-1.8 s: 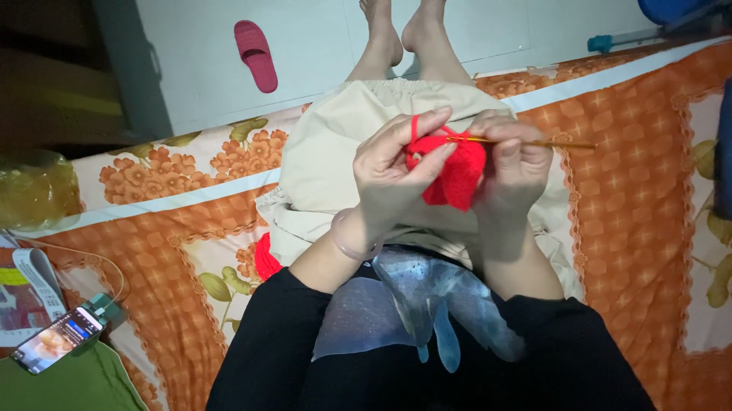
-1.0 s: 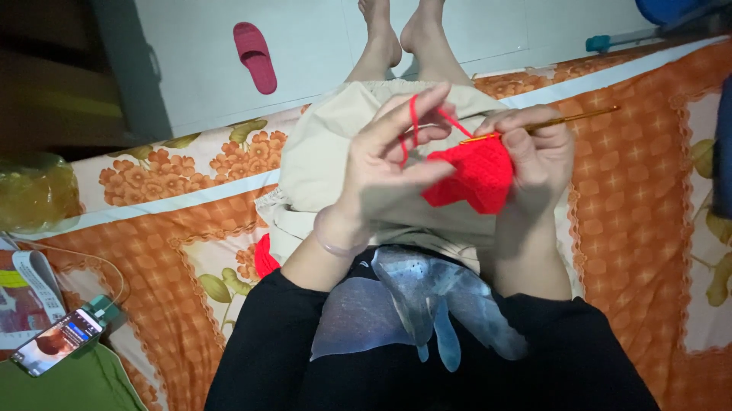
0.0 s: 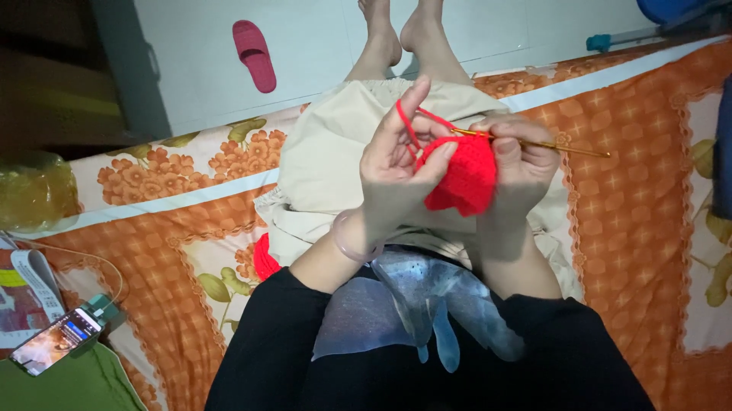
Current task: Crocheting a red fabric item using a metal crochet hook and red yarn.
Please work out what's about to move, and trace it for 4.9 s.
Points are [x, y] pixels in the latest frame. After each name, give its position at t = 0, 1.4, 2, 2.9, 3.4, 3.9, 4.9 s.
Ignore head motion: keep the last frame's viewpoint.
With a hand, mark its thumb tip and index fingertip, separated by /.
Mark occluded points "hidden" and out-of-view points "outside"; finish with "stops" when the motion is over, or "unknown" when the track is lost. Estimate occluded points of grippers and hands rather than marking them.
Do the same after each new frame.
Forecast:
gold metal crochet hook: [530, 143] [512, 144] [538, 167] [544, 143] [515, 150] [524, 129] [536, 179]
red crocheted piece with yarn: [461, 175] [444, 171] [434, 172] [423, 181] [446, 172] [455, 171] [444, 173]
left hand: [452, 145]/[421, 81] [454, 141]/[432, 76] [446, 144]/[426, 74] [442, 160]/[459, 99] [455, 149]/[425, 90] [440, 136]/[430, 86] [439, 141]/[421, 95]
right hand: [503, 134]/[496, 133] [490, 141]/[483, 133] [502, 153]/[493, 148] [517, 146]/[502, 149] [486, 145]/[472, 142] [507, 126]/[490, 127] [490, 156]/[472, 150]

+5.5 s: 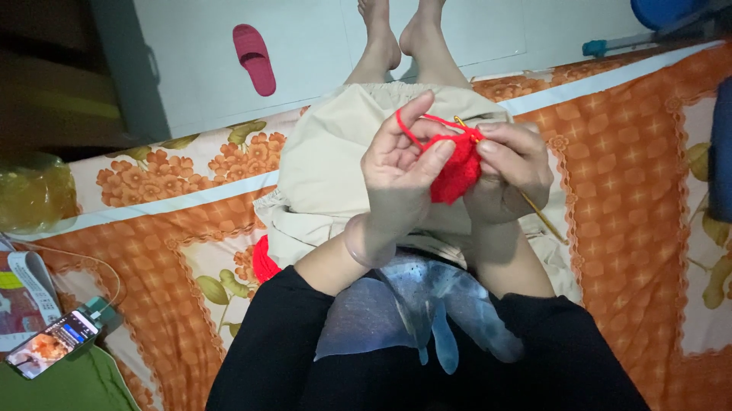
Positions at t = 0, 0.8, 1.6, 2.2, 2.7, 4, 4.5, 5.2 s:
gold metal crochet hook: [511, 182] [522, 158] [517, 144] [547, 121] [542, 155] [512, 152] [520, 160] [538, 167]
red crocheted piece with yarn: [453, 167] [444, 171] [456, 175] [482, 177] [468, 168] [449, 168] [458, 173] [445, 177]
left hand: [448, 143]/[420, 100] [433, 130]/[421, 101] [458, 144]/[443, 104] [432, 149]/[448, 122] [473, 147]/[455, 104] [456, 149]/[434, 78] [465, 151]/[448, 96] [452, 155]/[444, 104]
right hand: [483, 172]/[474, 147] [514, 159]/[489, 155] [487, 142]/[475, 137] [535, 123]/[520, 129] [505, 139]/[492, 135] [488, 145]/[478, 134] [498, 152]/[489, 136] [513, 164]/[502, 156]

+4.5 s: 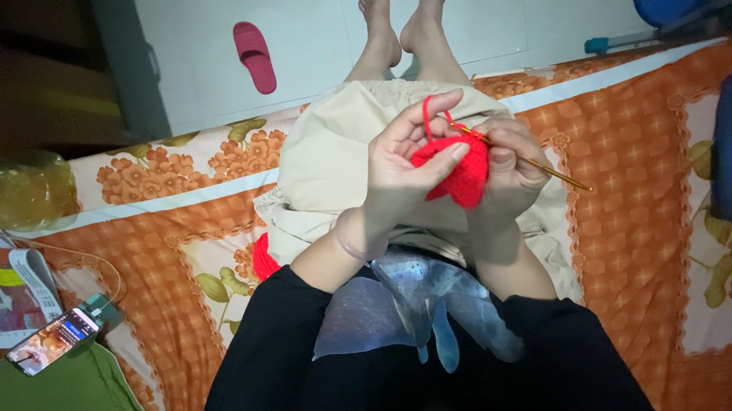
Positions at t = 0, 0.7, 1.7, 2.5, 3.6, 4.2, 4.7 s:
gold metal crochet hook: [520, 156] [538, 164] [524, 143] [534, 129] [528, 129] [549, 127] [537, 178]
red crocheted piece with yarn: [457, 170] [444, 174] [447, 171] [472, 178] [465, 171] [466, 171] [456, 169]
left hand: [464, 148]/[447, 92] [452, 152]/[443, 100] [460, 141]/[457, 104] [413, 137]/[431, 120] [449, 135]/[446, 85] [446, 138]/[439, 88] [451, 132]/[442, 99]
right hand: [498, 148]/[489, 133] [513, 161]/[501, 152] [517, 143]/[494, 140] [520, 127]/[503, 132] [515, 126]/[495, 131] [522, 126]/[502, 130] [480, 156]/[468, 142]

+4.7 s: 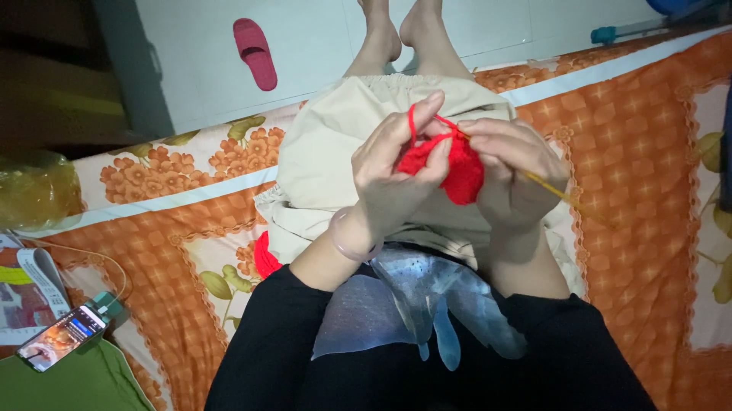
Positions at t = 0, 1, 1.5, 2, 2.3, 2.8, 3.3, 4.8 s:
gold metal crochet hook: [533, 177] [528, 172] [526, 161] [523, 156] [522, 158] [535, 156] [576, 166] [523, 139]
red crocheted piece with yarn: [451, 168] [454, 168] [447, 167] [451, 169] [458, 171] [462, 156] [490, 138] [467, 159]
left hand: [446, 130]/[435, 96] [445, 140]/[424, 87] [436, 127]/[432, 97] [450, 134]/[443, 101] [452, 138]/[443, 96] [458, 147]/[457, 117] [428, 161]/[431, 151] [452, 146]/[451, 127]
right hand: [474, 155]/[463, 140] [497, 170]/[482, 153] [512, 157]/[489, 152] [474, 145]/[477, 138] [482, 144]/[482, 138] [491, 123]/[495, 116] [548, 122]/[542, 117] [499, 124]/[492, 110]

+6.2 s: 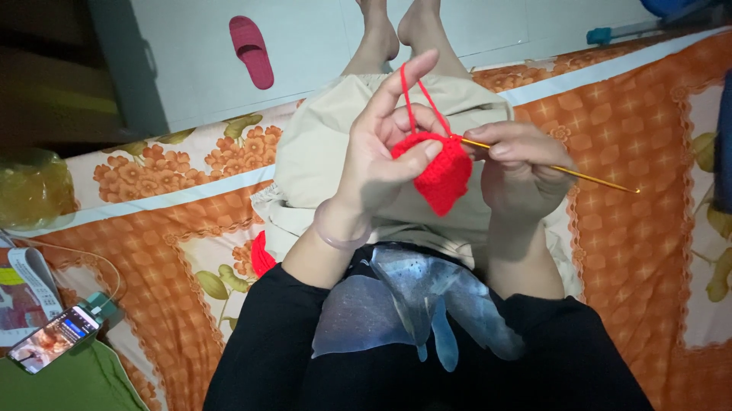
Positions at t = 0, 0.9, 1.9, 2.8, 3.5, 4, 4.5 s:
gold metal crochet hook: [546, 164] [553, 165] [518, 147] [546, 126] [509, 185] [527, 163] [529, 140]
red crocheted piece with yarn: [438, 171] [432, 167] [444, 166] [460, 166] [448, 157] [456, 158] [450, 163]
left hand: [440, 141]/[427, 59] [448, 146]/[438, 54] [454, 143]/[425, 69] [443, 130]/[428, 71] [448, 130]/[406, 71] [442, 130]/[421, 68] [438, 128]/[419, 77]
right hand: [503, 153]/[496, 154] [510, 151]/[499, 148] [488, 141]/[479, 139] [523, 123]/[506, 125] [482, 156]/[471, 137] [504, 148]/[496, 141] [509, 138]/[498, 135]

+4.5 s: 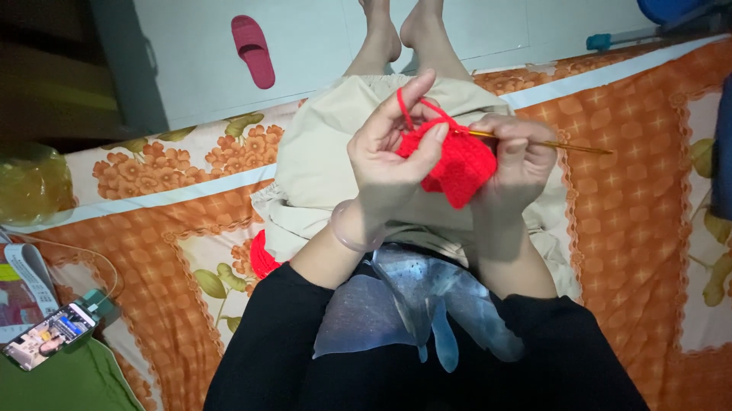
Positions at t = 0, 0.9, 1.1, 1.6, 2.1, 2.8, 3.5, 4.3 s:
gold metal crochet hook: [533, 142] [497, 120] [501, 123] [523, 156] [538, 170] [518, 201] [524, 184] [542, 157]
red crocheted piece with yarn: [454, 163] [459, 161] [458, 163] [445, 161] [434, 162] [426, 164] [441, 163] [460, 164]
left hand: [443, 128]/[426, 77] [455, 121]/[453, 107] [451, 126]/[426, 70] [458, 136]/[440, 68] [450, 137]/[451, 73] [443, 143]/[442, 81] [458, 147]/[439, 86] [467, 142]/[449, 94]
right hand: [513, 139]/[502, 135] [484, 115]/[471, 100] [500, 118]/[481, 108] [491, 147]/[487, 133] [503, 153]/[496, 152] [490, 169]/[476, 171] [495, 176]/[493, 158] [516, 148]/[504, 136]

